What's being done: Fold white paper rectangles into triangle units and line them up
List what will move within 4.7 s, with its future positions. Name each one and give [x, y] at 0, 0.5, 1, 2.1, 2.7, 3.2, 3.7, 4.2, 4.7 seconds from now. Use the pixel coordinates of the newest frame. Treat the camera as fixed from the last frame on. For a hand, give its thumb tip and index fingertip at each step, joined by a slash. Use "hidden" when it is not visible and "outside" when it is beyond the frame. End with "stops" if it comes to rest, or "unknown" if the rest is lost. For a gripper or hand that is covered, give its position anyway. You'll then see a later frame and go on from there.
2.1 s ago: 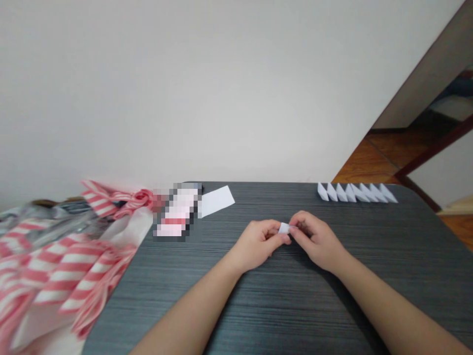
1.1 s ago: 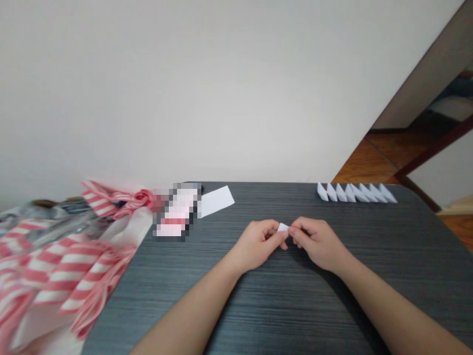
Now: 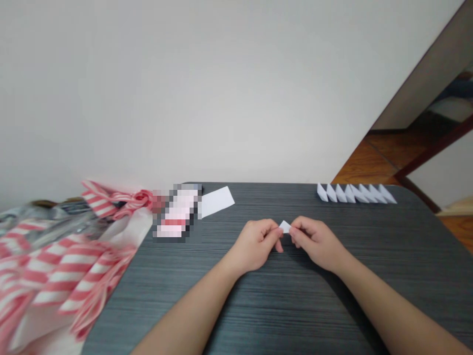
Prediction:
left hand: [283, 230]/[281, 250] [282, 228]/[280, 246] [284, 231]/[286, 238] [286, 233]/[289, 243] [284, 229]/[287, 242] [286, 231]/[289, 231] [285, 231]/[284, 221] [284, 230]/[284, 227] [284, 230]/[283, 242]
right hand: [291, 230]/[295, 241] [292, 230]/[297, 244] [294, 230]/[301, 240] [287, 236]/[289, 238] [289, 233]/[285, 227] [290, 231]/[283, 230] [291, 234]/[288, 236] [287, 232]/[292, 242] [286, 234]/[290, 244]

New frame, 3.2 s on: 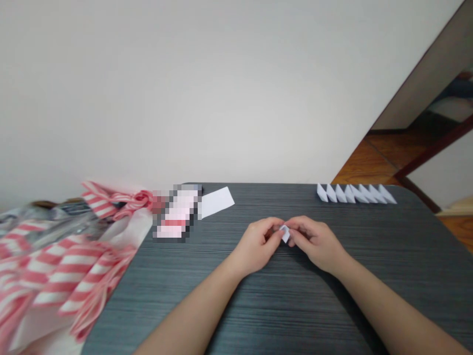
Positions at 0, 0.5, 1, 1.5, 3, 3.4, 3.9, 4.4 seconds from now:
left hand: [286, 232]/[289, 232] [285, 232]/[284, 222] [284, 231]/[284, 228] [284, 231]/[283, 243] [283, 230]/[283, 242] [283, 234]/[281, 248] [280, 229]/[282, 239] [275, 221]/[275, 226]
right hand: [290, 232]/[283, 231] [291, 234]/[288, 236] [287, 233]/[292, 243] [287, 235]/[290, 244] [285, 239]/[291, 249] [287, 237]/[288, 245] [290, 231]/[291, 239] [294, 228]/[296, 235]

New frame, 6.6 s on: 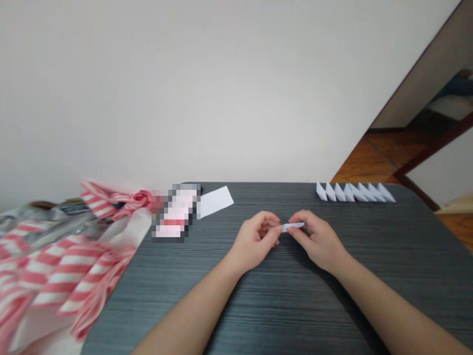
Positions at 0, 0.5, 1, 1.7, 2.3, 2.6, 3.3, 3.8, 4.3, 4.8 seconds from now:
left hand: [282, 227]/[281, 225] [281, 230]/[280, 239] [283, 233]/[281, 246] [281, 228]/[278, 242] [281, 228]/[278, 242] [278, 225]/[276, 241] [281, 228]/[282, 236] [283, 230]/[281, 242] [280, 226]/[278, 241] [287, 236]/[290, 237]
right hand: [290, 229]/[290, 226] [288, 232]/[289, 240] [288, 235]/[287, 241] [288, 233]/[290, 242] [289, 233]/[290, 241] [293, 227]/[294, 239] [291, 229]/[294, 241] [290, 231]/[292, 241] [291, 230]/[293, 240] [292, 224]/[298, 240]

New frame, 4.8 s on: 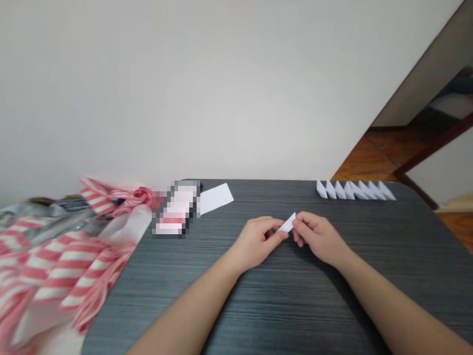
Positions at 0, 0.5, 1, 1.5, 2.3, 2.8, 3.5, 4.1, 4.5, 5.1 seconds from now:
left hand: [286, 233]/[290, 234] [288, 237]/[293, 241] [288, 236]/[291, 245] [286, 231]/[288, 238] [285, 235]/[287, 236] [284, 235]/[287, 232] [284, 234]/[287, 231] [282, 231]/[287, 227] [275, 220]/[276, 215] [273, 219]/[279, 216]
right hand: [292, 222]/[297, 237] [287, 232]/[291, 235] [288, 232]/[290, 237] [288, 231]/[290, 236] [290, 231]/[289, 242] [291, 233]/[291, 246] [290, 233]/[291, 246] [292, 221]/[293, 238] [299, 215]/[293, 227] [297, 219]/[288, 220]

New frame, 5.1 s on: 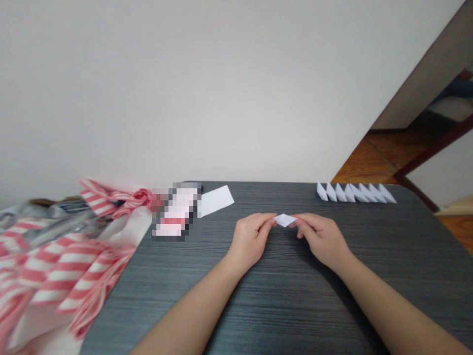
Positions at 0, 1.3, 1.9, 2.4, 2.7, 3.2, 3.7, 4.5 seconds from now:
small folded white paper piece: [285, 220] [281, 222] [283, 227] [288, 260] [284, 257] [289, 226] [283, 227] [282, 226]
left hand: [274, 221]/[279, 218] [273, 216]/[277, 214] [280, 227]/[284, 226] [270, 217]/[273, 216] [271, 218]/[274, 218] [285, 231]/[286, 222] [285, 230]/[280, 230] [284, 232]/[287, 229]
right hand: [298, 221]/[288, 222] [289, 230]/[289, 232] [292, 228]/[290, 236] [283, 260]/[284, 248] [285, 263]/[288, 259] [291, 228]/[291, 230] [287, 235]/[286, 230] [288, 233]/[283, 228]

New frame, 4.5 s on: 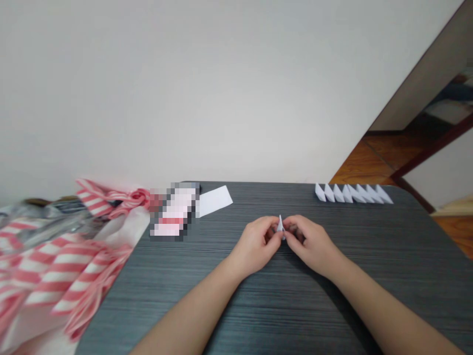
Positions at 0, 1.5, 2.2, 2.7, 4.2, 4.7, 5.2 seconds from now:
left hand: [283, 234]/[286, 230] [279, 226]/[279, 231] [279, 228]/[280, 229] [275, 226]/[279, 228] [277, 229]/[283, 234] [279, 229]/[282, 233] [277, 233]/[280, 240]

